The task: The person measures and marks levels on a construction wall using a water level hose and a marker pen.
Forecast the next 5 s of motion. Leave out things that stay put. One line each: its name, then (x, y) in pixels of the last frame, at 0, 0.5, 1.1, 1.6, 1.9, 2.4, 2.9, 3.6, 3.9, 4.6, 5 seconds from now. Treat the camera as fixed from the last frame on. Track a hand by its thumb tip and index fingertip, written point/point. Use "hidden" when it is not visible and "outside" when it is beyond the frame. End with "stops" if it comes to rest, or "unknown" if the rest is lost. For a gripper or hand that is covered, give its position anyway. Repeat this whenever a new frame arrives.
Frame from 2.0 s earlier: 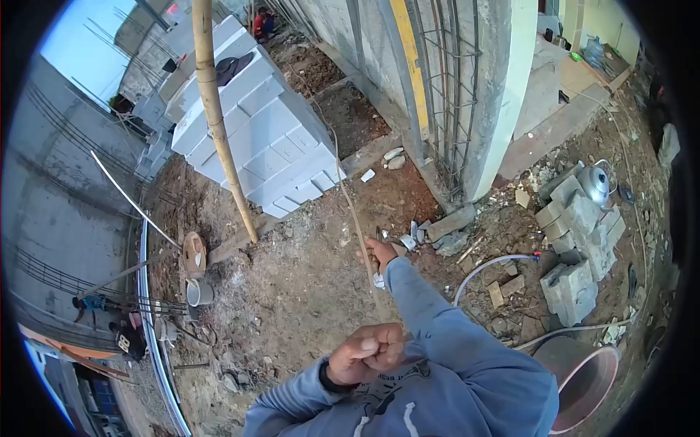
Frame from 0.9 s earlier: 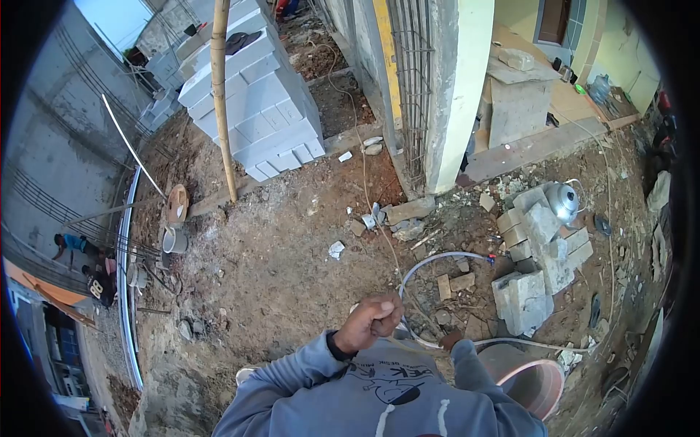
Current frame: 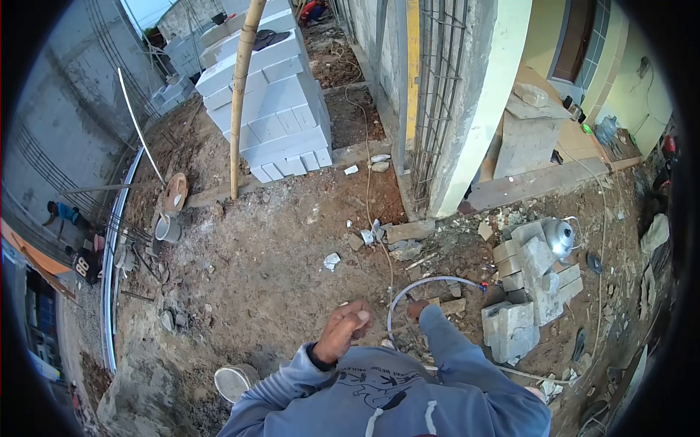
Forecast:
translucent water level hose: (390, 273) (379, 200) (354, 199) (342, 220) (363, 164) (337, 51) (344, 125) (325, 35) (332, 86) (343, 88) (353, 102)
black marker pen: (411, 298) (389, 236) (367, 253) (352, 204) (359, 136) (369, 16) (367, 184) (341, 18) (350, 118) hidden hidden
left hand: (363, 312)/(368, 322) (296, 238)/(305, 253) (284, 203)/(290, 216) (279, 180)/(284, 189) (243, 128)/(251, 137) (237, 109)/(245, 115) (288, 85)/(289, 94) (296, 62)/(298, 70) (306, 66)/(307, 74) (352, 64)/(354, 70) (378, 73)/(376, 79)
right hand: (408, 315)/(412, 316) (390, 246)/(398, 237) (368, 262)/(374, 265) (349, 212)/(357, 215) (385, 266)/(390, 268) (357, 20)/(361, 20) (361, 190)/(369, 195) (330, 16)/(333, 10) (348, 119)/(352, 123) (350, 173)/(354, 176) (354, 165)/(358, 176)

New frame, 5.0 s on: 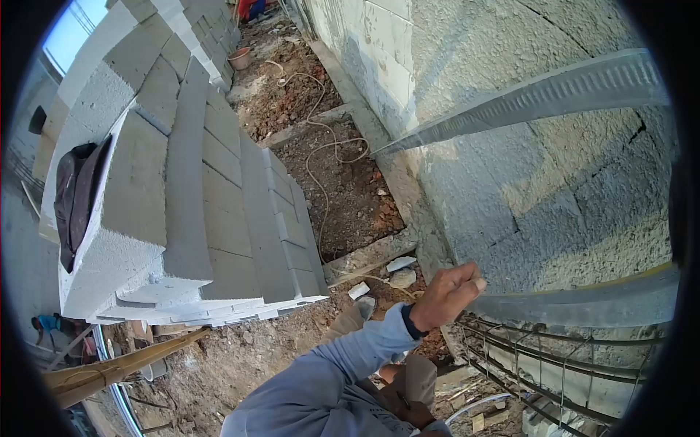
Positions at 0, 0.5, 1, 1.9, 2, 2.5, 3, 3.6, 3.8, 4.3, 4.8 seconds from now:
translucent water level hose: (372, 279) (361, 228) (378, 266) (416, 288) (417, 285) (440, 276) (437, 291) (464, 318) (449, 309) (466, 282) (458, 268)
black marker pen: hidden (423, 296) (425, 312) (447, 300) (448, 296) (433, 279) (442, 299) (467, 324) (452, 318) (457, 279) (460, 278)
left hand: (478, 281)/(465, 292) (464, 248)/(459, 260) (480, 268)/(478, 274) (483, 266)/(479, 269) (473, 281)/(469, 279) (463, 248)/(464, 256) (428, 309)/(442, 303) (432, 317)/(435, 316) (430, 305)/(433, 307) (444, 276)/(451, 274) (444, 267)/(451, 270)
right hand: (395, 408)/(400, 407) (421, 297)/(425, 286) (422, 313)/(423, 309) (440, 294)/(447, 286) (441, 289)/(450, 282) (430, 278)/(440, 276) (443, 304)/(447, 295) (458, 318)/(461, 315) (453, 316)/(455, 313) (450, 273)/(447, 267) (462, 268)/(462, 263)

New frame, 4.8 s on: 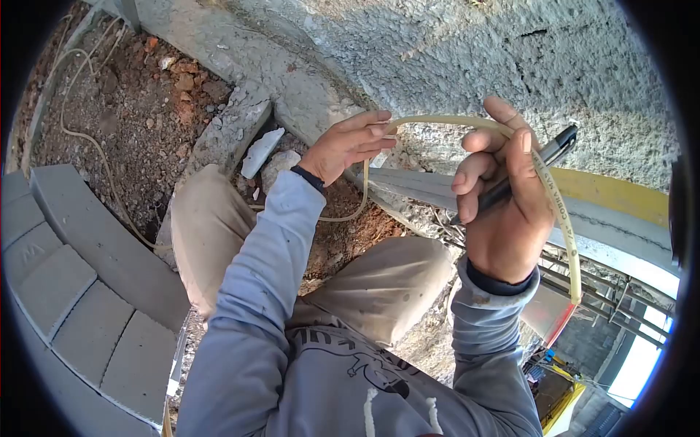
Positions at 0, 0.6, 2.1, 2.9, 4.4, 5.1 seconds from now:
translucent water level hose: (443, 119) (445, 168) (422, 164) (418, 172) (409, 173) (403, 170)
black marker pen: (525, 169) (522, 212) (437, 147) (441, 117) (429, 153) (415, 155)
left hand: (379, 124)/(389, 123) (412, 172)/(404, 173) (432, 173)/(401, 170) (417, 171)/(398, 169) (390, 168)/(386, 162) (392, 167)/(392, 165)
right hand: (535, 131)/(491, 105) (552, 178)/(512, 147) (410, 137)/(422, 94) (413, 103)/(431, 123) (417, 150)/(418, 144) (405, 154)/(406, 146)

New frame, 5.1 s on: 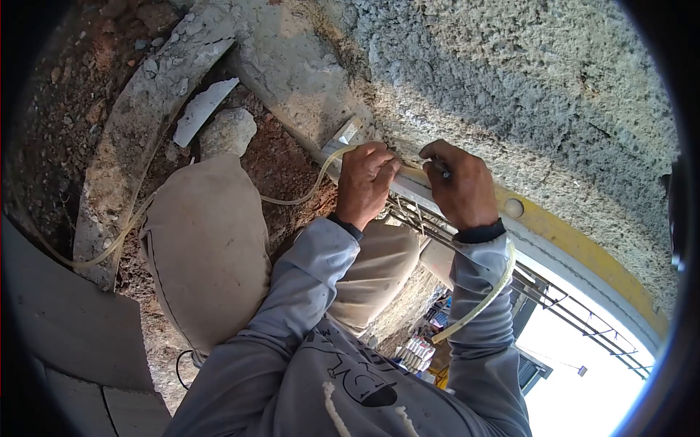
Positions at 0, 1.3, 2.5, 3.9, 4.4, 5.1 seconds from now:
translucent water level hose: (413, 173) (419, 178) (440, 187) stops
black marker pen: (442, 168) (458, 154) (473, 150) stops
left hand: (392, 160)/(390, 157) (410, 168)/(378, 146) (427, 175)/(405, 166) (423, 175)/(405, 167) (423, 176)/(407, 168) (418, 172)/(407, 170)
right hand: (430, 163)/(432, 153) (442, 162)/(443, 163) (452, 153)/(458, 159) (454, 160)/(459, 162) stops

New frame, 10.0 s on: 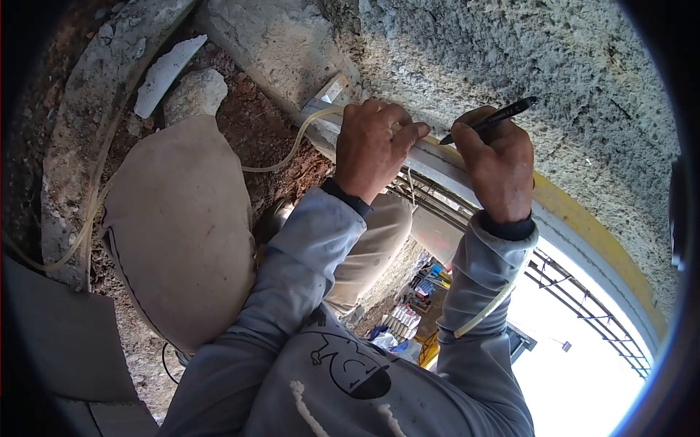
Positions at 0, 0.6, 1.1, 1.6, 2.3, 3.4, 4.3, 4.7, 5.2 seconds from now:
translucent water level hose: (437, 146) (436, 145) (436, 145) (434, 141) (432, 142) (431, 141) (481, 172) (522, 198) (557, 162)
black marker pen: (490, 120) (488, 120) (485, 122) (483, 125) (480, 126) (481, 125) (541, 244) (555, 244) (579, 216)
left hand: (424, 128)/(404, 127) (423, 127)/(404, 126) (423, 127)/(404, 128) (424, 127)/(405, 127) (427, 128)/(407, 129) (428, 130)/(409, 129) (423, 131)/(407, 124) (553, 226)/(532, 185) (578, 278)/(605, 186)
right hand: (464, 131)/(463, 129) (463, 131)/(462, 130) (459, 133)/(456, 130) (455, 136)/(454, 133) (452, 138)/(451, 134) (454, 137)/(451, 135) (546, 238)/(552, 220) (537, 225)/(559, 195) (589, 202)/(589, 172)

